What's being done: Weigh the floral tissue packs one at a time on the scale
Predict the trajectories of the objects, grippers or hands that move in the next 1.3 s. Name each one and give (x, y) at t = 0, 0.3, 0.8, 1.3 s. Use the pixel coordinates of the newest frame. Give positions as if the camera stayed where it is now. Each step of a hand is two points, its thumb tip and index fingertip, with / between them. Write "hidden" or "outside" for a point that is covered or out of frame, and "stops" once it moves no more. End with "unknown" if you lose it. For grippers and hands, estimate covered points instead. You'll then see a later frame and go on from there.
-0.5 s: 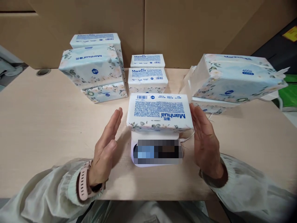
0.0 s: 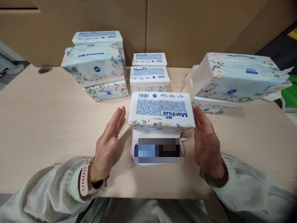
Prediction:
right hand: (210, 132)/(196, 108) (207, 132)/(195, 108) (203, 130)/(193, 108) (196, 130)/(192, 109)

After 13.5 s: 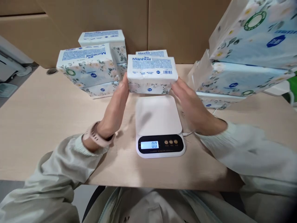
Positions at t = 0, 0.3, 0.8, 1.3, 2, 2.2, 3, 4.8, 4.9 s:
floral tissue pack: (152, 74) (157, 97) (158, 102) (158, 102) (158, 102) (158, 102) (158, 104) (90, 103) (90, 103)
floral tissue pack: (151, 54) (151, 54) (151, 54) (151, 54) (151, 54) (151, 54) (151, 54) (158, 76) (161, 100)
left hand: (126, 82)/(141, 73) (123, 132)/(130, 102) (117, 126)/(127, 103) (109, 122)/(126, 110) (108, 122)/(124, 110) (108, 123)/(123, 110) (110, 123)/(129, 106) (117, 92)/(135, 73) (118, 125)/(131, 101)
right hand: (171, 84)/(162, 74) (184, 128)/(184, 95) (202, 126)/(199, 105) (203, 122)/(196, 105) (206, 122)/(194, 107) (205, 122)/(194, 107) (199, 121)/(190, 104) unknown

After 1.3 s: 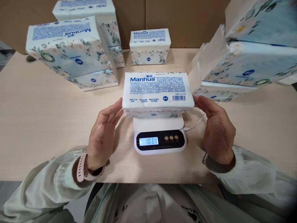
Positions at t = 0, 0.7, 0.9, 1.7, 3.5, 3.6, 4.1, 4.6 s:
floral tissue pack: (158, 94) (158, 94) (158, 94) (158, 97) (77, 96) stops
floral tissue pack: (150, 46) (150, 46) (150, 46) (150, 46) (159, 58) (162, 92) (159, 103) (159, 103)
left hand: (99, 121)/(120, 105) (99, 120)/(117, 105) (98, 121)/(117, 104) (100, 121)/(123, 100) (98, 83)/(127, 52) (107, 128)/(123, 94) (102, 123)/(111, 119) (101, 133)/(114, 108)
right hand: (210, 117)/(203, 98) (213, 117)/(199, 99) (212, 116)/(200, 100) (205, 116)/(196, 96) unknown

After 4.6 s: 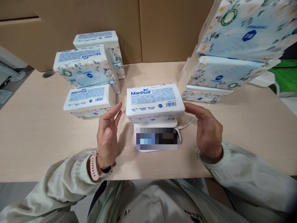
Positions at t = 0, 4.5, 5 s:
floral tissue pack: (98, 42) hidden (149, 20)

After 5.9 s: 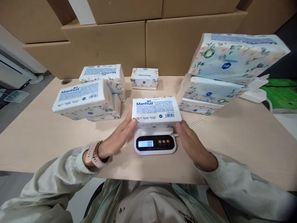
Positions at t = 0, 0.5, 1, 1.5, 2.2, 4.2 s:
floral tissue pack: (156, 112) (156, 111) (156, 111) (156, 111) (155, 111) (98, 127)
left hand: (136, 119)/(144, 102) (115, 131)/(124, 105) (113, 131)/(126, 106) (114, 130)/(128, 107) (122, 128)/(133, 106) unknown
right hand: (176, 123)/(165, 113) (191, 122)/(183, 109) (191, 123)/(181, 111) (191, 122)/(180, 111) (178, 123)/(173, 105) (148, 84)/(158, 71)

